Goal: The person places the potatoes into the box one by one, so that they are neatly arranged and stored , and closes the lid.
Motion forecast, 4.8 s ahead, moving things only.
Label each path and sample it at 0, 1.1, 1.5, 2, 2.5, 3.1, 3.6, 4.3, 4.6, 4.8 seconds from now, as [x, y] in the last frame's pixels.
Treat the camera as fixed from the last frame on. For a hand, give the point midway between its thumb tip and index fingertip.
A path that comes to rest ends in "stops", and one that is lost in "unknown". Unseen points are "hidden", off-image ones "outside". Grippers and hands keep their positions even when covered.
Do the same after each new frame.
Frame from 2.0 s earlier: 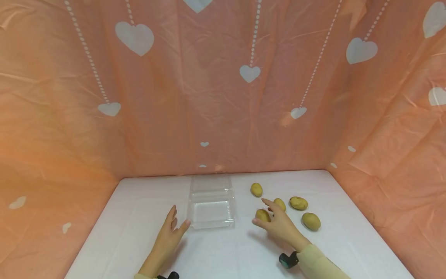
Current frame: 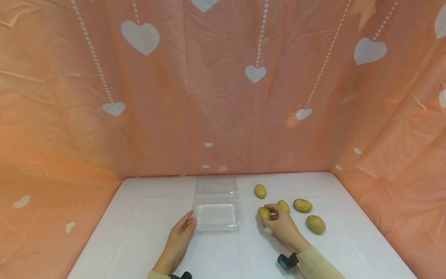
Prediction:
yellow potato: [264, 214] [211, 209] [211, 213] [204, 209] stops
right hand: [259, 214] [206, 210] [206, 214] [202, 210] [202, 209] [222, 199] [245, 187] [252, 185] [252, 189] [255, 190]

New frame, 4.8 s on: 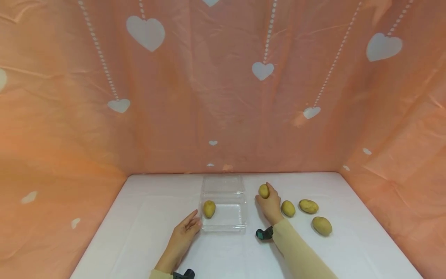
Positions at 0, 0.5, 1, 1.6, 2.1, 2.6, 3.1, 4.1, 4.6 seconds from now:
yellow potato: [263, 191] [264, 191] [262, 192] [255, 189] [228, 201] [222, 208] stops
right hand: [259, 190] [261, 189] [259, 192] [249, 189] [222, 201] [217, 208] [219, 211] [219, 208] [230, 197]

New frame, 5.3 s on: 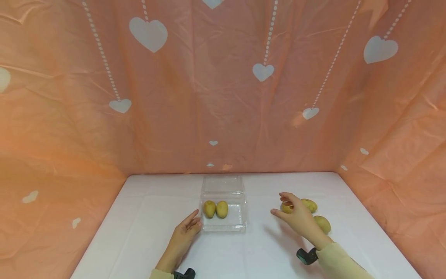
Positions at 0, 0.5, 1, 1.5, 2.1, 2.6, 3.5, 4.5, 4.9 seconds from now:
round brownish potato: [323, 224] [323, 224] [323, 224] [323, 224] [320, 224] [320, 223] [303, 214] [248, 203] [237, 203]
right hand: [272, 202] [298, 208] [312, 214] [316, 218] [315, 222] [317, 224] [299, 213] [244, 204] [232, 204]

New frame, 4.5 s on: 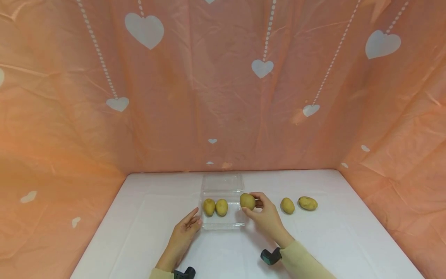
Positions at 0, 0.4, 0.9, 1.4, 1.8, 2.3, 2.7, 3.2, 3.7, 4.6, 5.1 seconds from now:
round brownish potato: [247, 201] [236, 202] stops
right hand: [243, 202] [232, 202] [230, 203] [229, 205] [230, 203] [259, 200] [285, 198] [308, 195] [311, 200] [307, 202] [307, 202]

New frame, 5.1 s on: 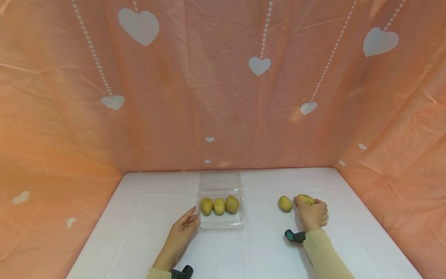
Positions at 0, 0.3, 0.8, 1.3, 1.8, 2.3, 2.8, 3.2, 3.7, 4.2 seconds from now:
long spotted potato: [306, 200] [306, 200] [305, 199] [304, 192] [253, 193] [224, 209] [218, 212] [214, 211] [212, 212] [208, 220]
right hand: [304, 200] [305, 200] [303, 199] [301, 191] [251, 191] [219, 208] [213, 211] [208, 211] [207, 212] [210, 218]

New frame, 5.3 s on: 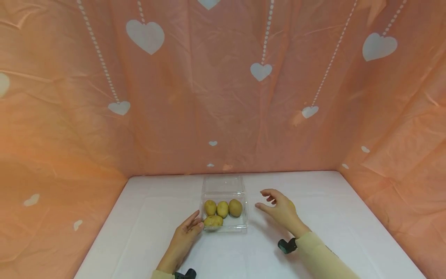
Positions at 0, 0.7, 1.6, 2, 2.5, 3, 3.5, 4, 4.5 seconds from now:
yellow potato: [289, 207] [289, 207] [288, 207] [289, 206] [286, 204] [272, 201] [254, 203] [236, 211] [229, 216]
right hand: [255, 199] [279, 200] [283, 206] [284, 205] [282, 204] [268, 201] [249, 203] [230, 210] [222, 215]

